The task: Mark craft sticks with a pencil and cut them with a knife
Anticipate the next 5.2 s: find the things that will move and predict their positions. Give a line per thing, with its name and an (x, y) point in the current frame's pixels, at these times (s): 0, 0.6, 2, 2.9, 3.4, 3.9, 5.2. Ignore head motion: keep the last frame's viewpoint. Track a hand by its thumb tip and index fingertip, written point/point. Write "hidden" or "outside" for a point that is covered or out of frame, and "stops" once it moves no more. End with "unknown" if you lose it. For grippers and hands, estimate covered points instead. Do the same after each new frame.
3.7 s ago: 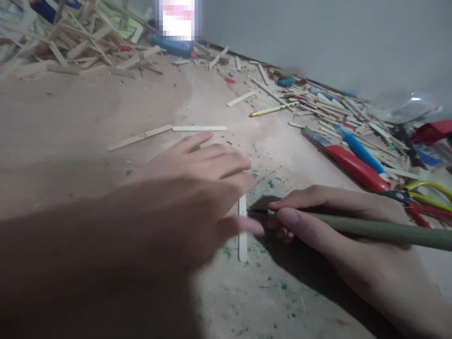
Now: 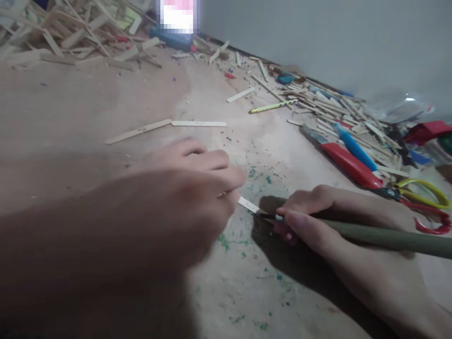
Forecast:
wooden craft stick: (247, 204) (248, 208) (247, 210) (251, 230) (253, 242) stops
green-handled craft knife: (353, 233) (349, 224) (347, 230) (357, 233) (367, 236) (355, 243) (348, 248)
left hand: (225, 205)/(214, 219) (215, 200)/(221, 214) (211, 217)/(218, 223) unknown
right hand: (280, 207)/(291, 237) (270, 206)/(265, 211) (276, 207)/(281, 229) (277, 200)/(274, 214) (282, 212)/(292, 241) (275, 223)/(284, 249) (275, 238)/(283, 259)

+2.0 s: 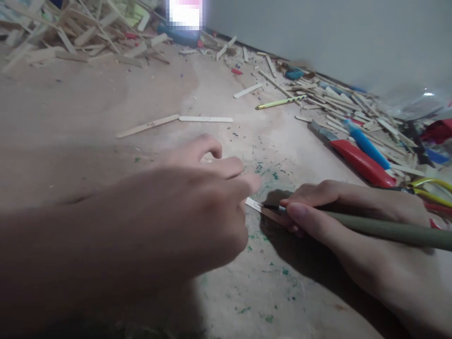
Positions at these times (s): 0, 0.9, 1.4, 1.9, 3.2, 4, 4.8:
wooden craft stick: (253, 204) (256, 223) (258, 235) (257, 235) (258, 236) (253, 234) (241, 218)
green-handled craft knife: (357, 223) (367, 227) (377, 229) (365, 237) (357, 240) (392, 230) (361, 167)
right hand: (283, 201)/(288, 223) (284, 194)/(280, 209) (289, 206)/(299, 234) (282, 216)/(290, 242) (281, 230)/(289, 252) (290, 217)/(293, 230) (336, 169)/(302, 162)

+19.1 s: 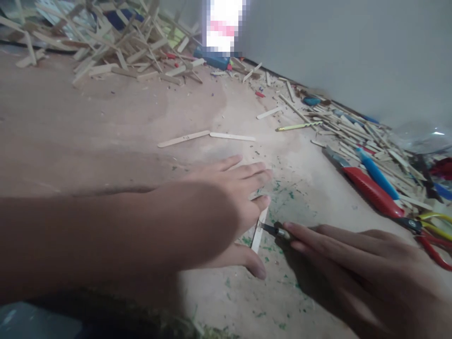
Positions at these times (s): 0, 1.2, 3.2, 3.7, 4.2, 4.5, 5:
wooden craft stick: (261, 226) (258, 227) (258, 239) (245, 226) (252, 221) (268, 178) (256, 235)
green-handled craft knife: hidden (298, 236) (288, 242) (289, 242) (306, 227) (318, 217) (306, 235)
left hand: (265, 272)/(262, 199) (259, 273)/(263, 198) (243, 180)/(255, 199) (238, 198)/(227, 217) (237, 200)/(232, 218) (260, 168)/(250, 182) (251, 213)/(244, 236)

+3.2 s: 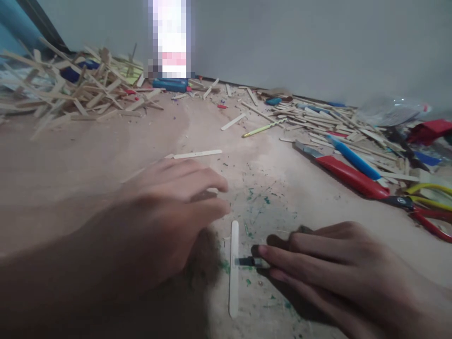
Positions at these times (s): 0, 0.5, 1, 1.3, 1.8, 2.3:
wooden craft stick: (234, 266) (217, 255) (225, 247) (227, 200) (231, 263) (233, 262)
green-handled craft knife: (265, 264) (266, 262) (278, 243) (286, 231) (284, 250) (279, 266)
left hand: (202, 208)/(223, 223) (203, 226)/(197, 249) (206, 227)/(203, 249) (214, 193)/(209, 208) (219, 240)/(216, 267) (224, 265)/(226, 276)

